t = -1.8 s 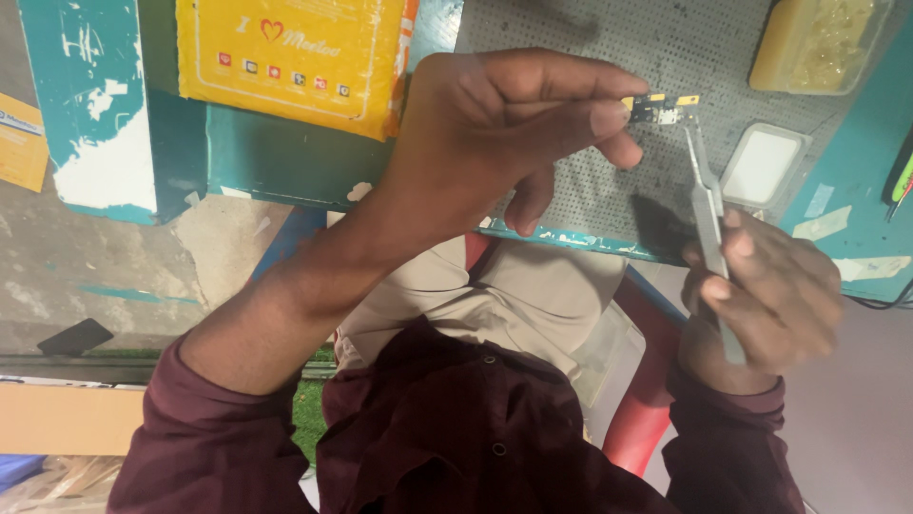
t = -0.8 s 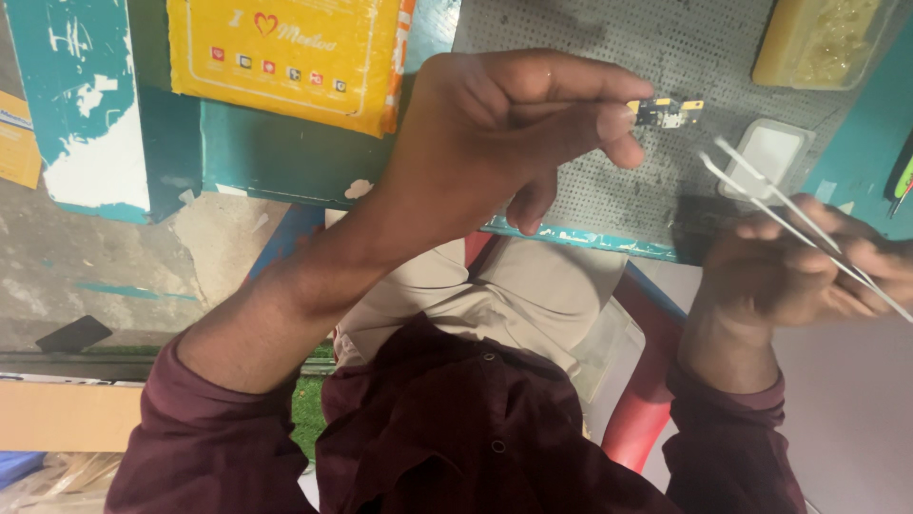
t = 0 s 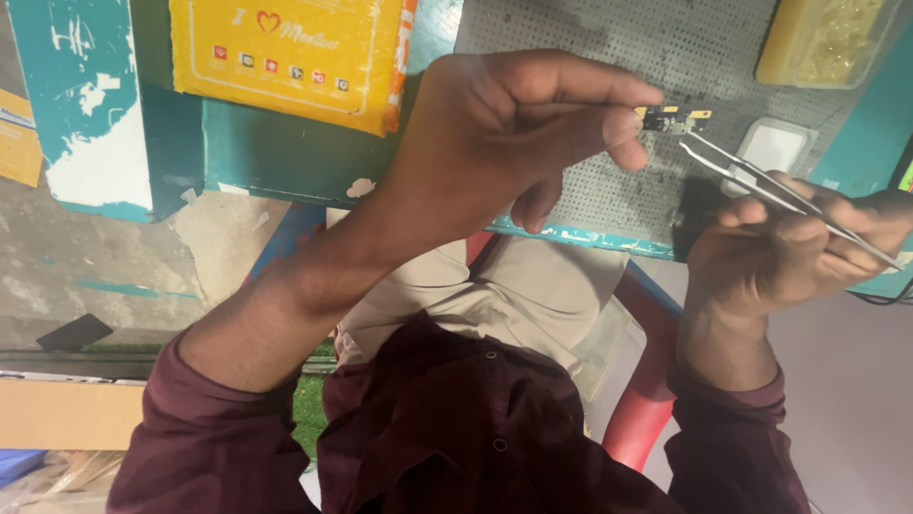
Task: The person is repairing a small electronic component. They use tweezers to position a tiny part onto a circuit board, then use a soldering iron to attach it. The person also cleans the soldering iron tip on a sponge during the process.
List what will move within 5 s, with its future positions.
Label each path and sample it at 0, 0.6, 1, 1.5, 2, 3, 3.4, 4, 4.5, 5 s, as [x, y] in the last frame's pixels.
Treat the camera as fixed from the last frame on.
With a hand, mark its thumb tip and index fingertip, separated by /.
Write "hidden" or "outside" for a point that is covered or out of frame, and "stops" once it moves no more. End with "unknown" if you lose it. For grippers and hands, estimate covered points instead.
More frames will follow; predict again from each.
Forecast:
small black circuit board: [673, 120] [674, 115] [675, 111] [662, 106] [666, 112] [671, 76] [682, 79] [709, 86] [731, 62] outside
metal tweezers: [792, 203] [792, 199] [798, 197] [780, 220] [759, 235] outside outside [855, 90] stops
left hand: [618, 120]/[647, 97] [619, 124]/[646, 96] [618, 119]/[643, 94] [607, 113]/[630, 87] [614, 120]/[634, 91] [618, 89]/[632, 62] [626, 83]/[629, 56] [651, 69]/[658, 49] [681, 54]/[677, 22] outside
right hand: [825, 214]/[835, 215] [825, 212]/[832, 211] [820, 211]/[835, 218] [782, 241]/[837, 237] [753, 258]/[816, 259] outside outside outside [894, 298]/outside [889, 304]/[910, 309]

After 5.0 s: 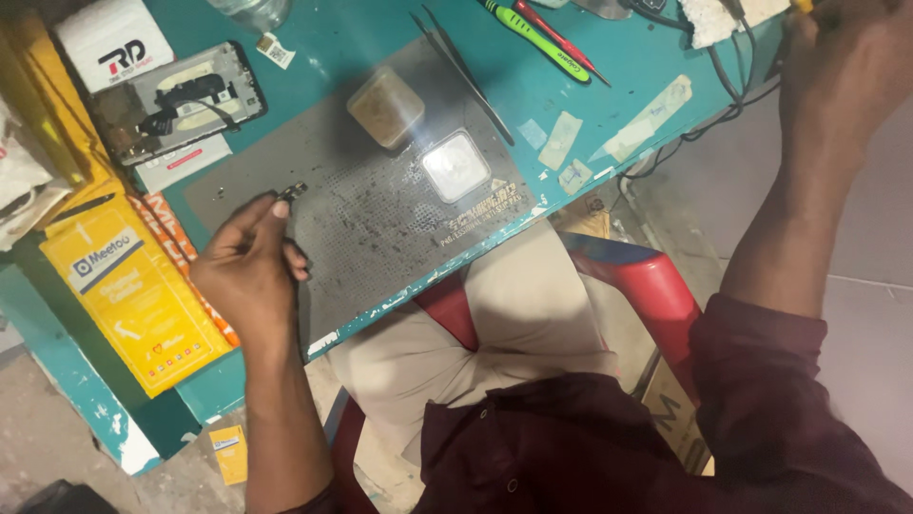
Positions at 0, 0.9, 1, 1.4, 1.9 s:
small black circuit board: [291, 193] [282, 190] [281, 187] [278, 190] [267, 175]
yellow-handled soldering iron: [802, 4] [790, 21] [798, 24] [751, 66] [661, 146]
left hand: [280, 205]/[274, 197] [275, 203]/[264, 198] [275, 202]/[262, 192] [279, 206]/[267, 193] [362, 253]/[361, 245]
right hand: [804, 37]/[820, 21] [799, 60]/[820, 56] [795, 65]/[817, 65] unknown

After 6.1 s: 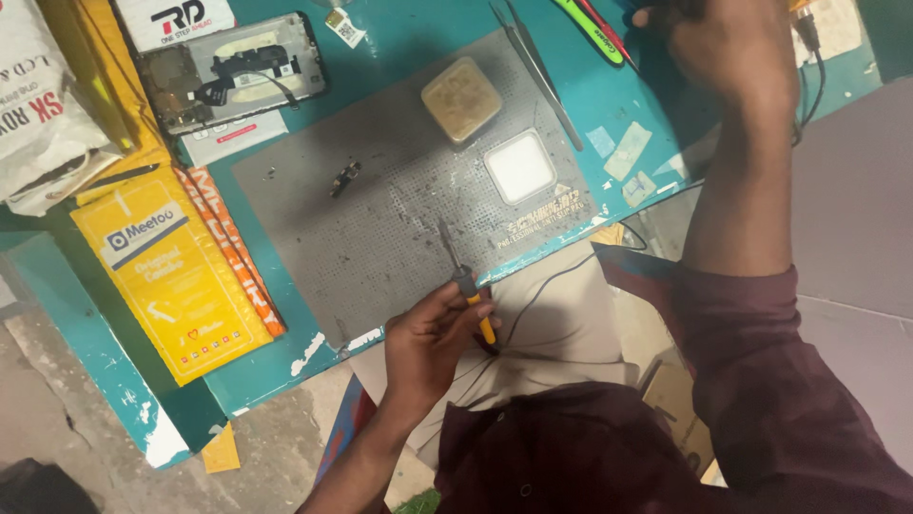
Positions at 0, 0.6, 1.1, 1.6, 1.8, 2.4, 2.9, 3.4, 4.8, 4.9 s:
yellow-handled soldering iron: [466, 287] [455, 313] [451, 316] [461, 308] [463, 306] [465, 309] stops
blue-handled blade knife: [671, 11] [553, 224] [537, 224] [579, 173] [554, 199] [533, 221] [535, 223] [534, 222] [488, 255] [488, 256]
left hand: [484, 312]/[482, 285] [471, 330]/[468, 321] [466, 331]/[461, 316] [473, 328]/[467, 309] [475, 324]/[469, 303] [476, 323]/[478, 312] [486, 323]/[482, 306] [486, 325]/[485, 310] [485, 325]/[482, 303] [485, 325]/[482, 303]
right hand: [672, 16]/[673, 3] [540, 229]/[546, 211] [514, 222]/[527, 213] [564, 173]/[579, 171] [536, 196]/[551, 188] [508, 225]/[517, 209] [509, 225]/[522, 216] [507, 229]/[520, 215] [469, 258]/[471, 253] [469, 262]/[468, 256]

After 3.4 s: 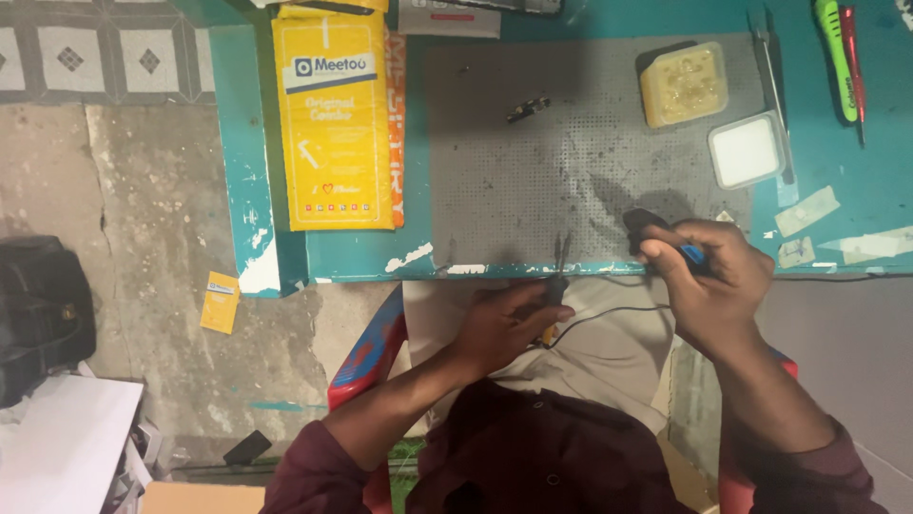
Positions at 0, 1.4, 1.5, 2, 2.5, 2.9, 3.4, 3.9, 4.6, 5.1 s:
blue-handled blade knife: [680, 247] [628, 253] [628, 254] [624, 258] [634, 238] [636, 224] [623, 255] [634, 260] [626, 245] [616, 251]
right hand: [647, 241]/[671, 235] [603, 248]/[613, 243] [600, 251]/[609, 244] [601, 249]/[610, 243] [615, 236]/[626, 233] [620, 231]/[628, 227] [615, 242]/[621, 237] [620, 245]/[627, 244] [614, 242]/[626, 242] [611, 243]/[620, 241]

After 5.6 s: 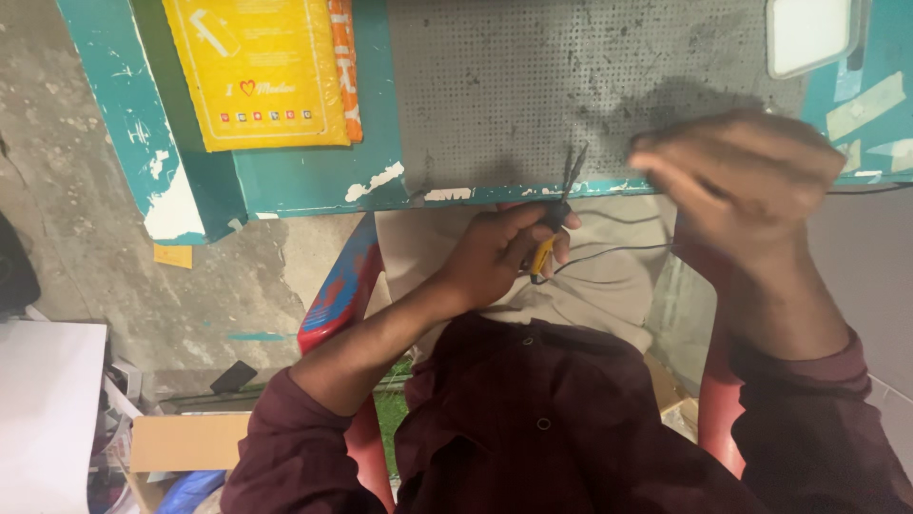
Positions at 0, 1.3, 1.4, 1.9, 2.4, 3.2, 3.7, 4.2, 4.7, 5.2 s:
blue-handled blade knife: [653, 154] [649, 142] [659, 146] [669, 124] [653, 147] [641, 170] [665, 167] [680, 149] [671, 166] [676, 176]
left hand: [548, 227]/[574, 223] [549, 233]/[575, 231] [547, 234]/[574, 230] [545, 231]/[567, 232] [555, 241]/[559, 234] [574, 257]/[550, 224] [578, 260]/[550, 220] [574, 259]/[546, 221] [555, 243]/[549, 217] [527, 228]/[557, 219]
right hand: [633, 145]/[642, 144] [632, 153]/[650, 146] [634, 152]/[651, 147] [640, 140]/[658, 135] [643, 148]/[658, 141] [635, 156]/[654, 148] [653, 157]/[665, 158] [652, 154]/[670, 156] [668, 158]/[681, 156] [664, 164]/[674, 154]

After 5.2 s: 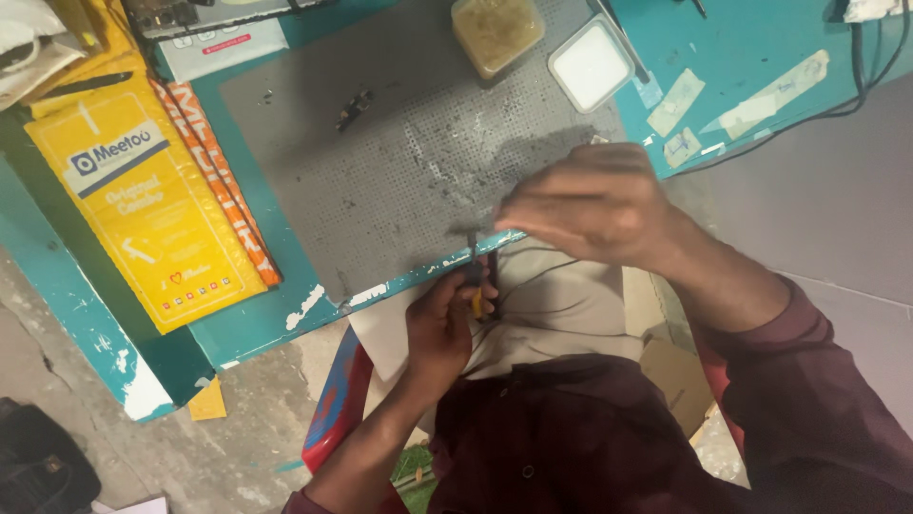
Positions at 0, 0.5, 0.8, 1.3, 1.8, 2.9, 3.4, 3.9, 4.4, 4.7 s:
yellow-handled soldering iron: [476, 273] [480, 271] [484, 268] [490, 268] [493, 261] [491, 267] [490, 266] [495, 274] [531, 277] [563, 231]
blue-handled blade knife: [514, 221] [514, 191] [516, 187] [517, 178] [512, 227] [510, 233] [507, 219] hidden hidden hidden
left hand: [459, 288]/[481, 270] [470, 286]/[494, 281] [474, 284]/[496, 280] [483, 286]/[492, 276] [506, 286]/[480, 269] [514, 293]/[473, 282] [510, 290]/[475, 276] [506, 298]/[499, 275] [532, 308]/[538, 289] [470, 289]/[467, 258]
right hand: [501, 215]/[502, 207] [499, 199]/[497, 194] [499, 192]/[497, 185] [507, 195]/[509, 189] [507, 218]/[509, 214] [499, 222]/[516, 218] [494, 223]/[497, 219] [759, 21]/outside [513, 285]/[509, 277] [524, 241]/[534, 224]

